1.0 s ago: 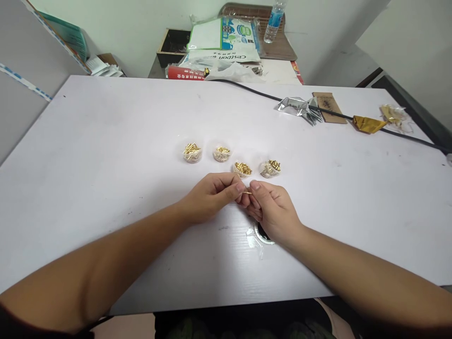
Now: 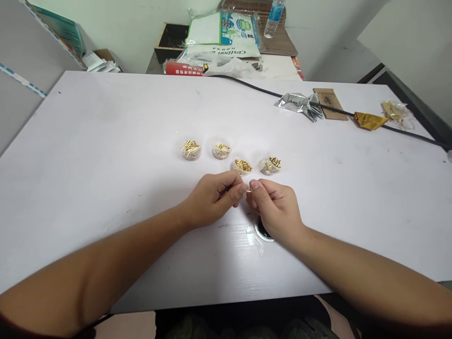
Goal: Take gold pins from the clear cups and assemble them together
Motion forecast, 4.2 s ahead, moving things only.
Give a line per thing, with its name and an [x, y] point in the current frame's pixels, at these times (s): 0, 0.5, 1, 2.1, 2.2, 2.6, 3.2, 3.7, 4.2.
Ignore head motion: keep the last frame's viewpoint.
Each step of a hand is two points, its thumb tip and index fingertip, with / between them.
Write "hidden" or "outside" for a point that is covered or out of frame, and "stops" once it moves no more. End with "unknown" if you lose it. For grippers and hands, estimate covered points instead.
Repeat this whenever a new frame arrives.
left hand: [246, 188]/[235, 200] [245, 188]/[235, 201] [248, 187]/[238, 200] [247, 187]/[236, 200] [248, 185]/[236, 200] [250, 183]/[239, 198] [248, 175]/[235, 200] [249, 180]/[241, 201] [251, 182]/[242, 204]
right hand: [251, 182]/[260, 209] [248, 182]/[257, 209] [250, 179]/[256, 207] [245, 179]/[252, 205] [247, 178]/[253, 204] [248, 178]/[247, 205] [255, 172]/[257, 202] [252, 174]/[255, 202] [249, 177]/[254, 205]

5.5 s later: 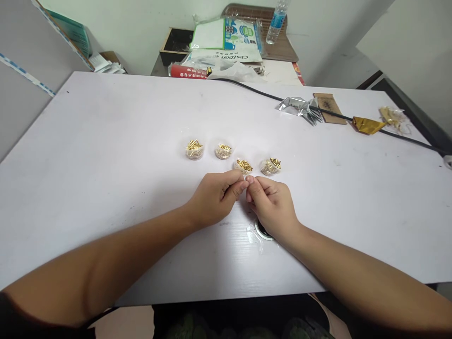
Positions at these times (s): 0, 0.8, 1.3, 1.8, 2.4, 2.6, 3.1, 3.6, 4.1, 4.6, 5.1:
left hand: [247, 184]/[235, 198] [250, 180]/[241, 197] [248, 174]/[237, 195] [248, 174]/[240, 189] [248, 186]/[246, 186] [247, 184]/[245, 184] [246, 182]/[245, 181] [248, 184]/[246, 183] [248, 184]/[244, 185] [249, 181]/[243, 185] [251, 183]/[243, 188]
right hand: [247, 177]/[253, 203] [248, 175]/[250, 201] [254, 175]/[253, 203] [249, 186]/[250, 193] [254, 186]/[252, 195] [254, 184]/[251, 191] [250, 185]/[248, 188] [251, 185]/[247, 189] [249, 186]/[247, 190] [253, 184]/[249, 190] [253, 184]/[253, 190]

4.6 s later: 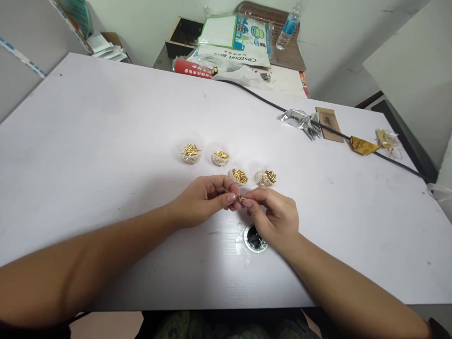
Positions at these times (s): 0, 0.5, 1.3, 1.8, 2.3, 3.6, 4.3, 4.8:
gold socket pin: [242, 199] [243, 199] [241, 198] [243, 199] [241, 199] [240, 196] [246, 199] [244, 207]
thin gold pin: [238, 198] [239, 198] [238, 198] [239, 197] [238, 197] [237, 195] [240, 200] [241, 208]
left hand: [242, 196]/[236, 198] [244, 199]/[235, 201] [239, 199]/[234, 202] [238, 204]/[235, 203] [236, 203]/[235, 202] [231, 197]/[232, 198] [240, 204]/[236, 206] [244, 212]/[237, 214]
right hand: [246, 199]/[242, 204] [246, 199]/[245, 205] [245, 199]/[241, 203] [248, 200]/[244, 203] [249, 197]/[244, 203] [239, 198]/[239, 201] [247, 194]/[252, 221] [247, 197]/[250, 223]

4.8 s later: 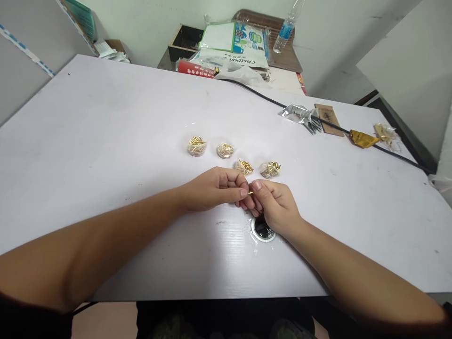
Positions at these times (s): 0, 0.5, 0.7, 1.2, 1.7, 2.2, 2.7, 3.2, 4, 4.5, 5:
left hand: [252, 196]/[245, 199] [252, 195]/[245, 200] [252, 196]/[243, 200] [252, 196]/[245, 200] [247, 196]/[243, 199] [245, 200]/[242, 197] [245, 199]/[242, 196] [246, 198]/[243, 196] [240, 194]/[241, 197] [241, 195]/[242, 196] [246, 198]/[246, 199]

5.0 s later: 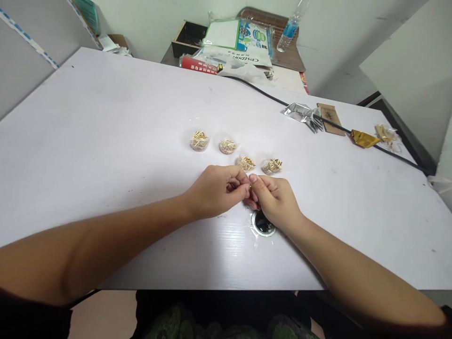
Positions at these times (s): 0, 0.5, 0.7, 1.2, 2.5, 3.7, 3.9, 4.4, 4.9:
gold socket pin: hidden hidden hidden hidden hidden hidden hidden [257, 168] [250, 183]
thin gold pin: hidden hidden hidden hidden hidden hidden hidden [250, 163] [248, 181]
left hand: [248, 191]/[248, 193] [247, 190]/[247, 190] [248, 183]/[245, 186] [246, 174]/[240, 179] [229, 119]/[228, 132] [223, 137]/[224, 140] [239, 118]/[239, 124] [249, 159]/[245, 158] [253, 180]/[248, 179]
right hand: [249, 176]/[258, 201] [251, 173]/[257, 199] [263, 168]/[258, 191] [263, 176]/[254, 183] [247, 190]/[243, 193] [246, 188]/[240, 192] [244, 188]/[241, 193] [262, 171]/[253, 179] [254, 186]/[248, 189]

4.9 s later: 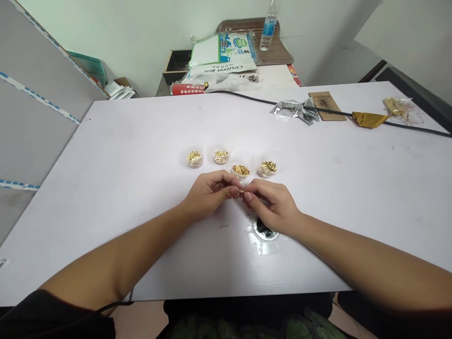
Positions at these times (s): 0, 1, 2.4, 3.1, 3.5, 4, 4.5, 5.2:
thin gold pin: [239, 191] [240, 192] [243, 195] [243, 198] stops
left hand: [243, 190]/[240, 189] [241, 196]/[237, 195] [239, 198]/[238, 198] [236, 199]/[240, 200] stops
right hand: [247, 195]/[242, 198] [248, 197]/[245, 201] [252, 197]/[249, 203] stops

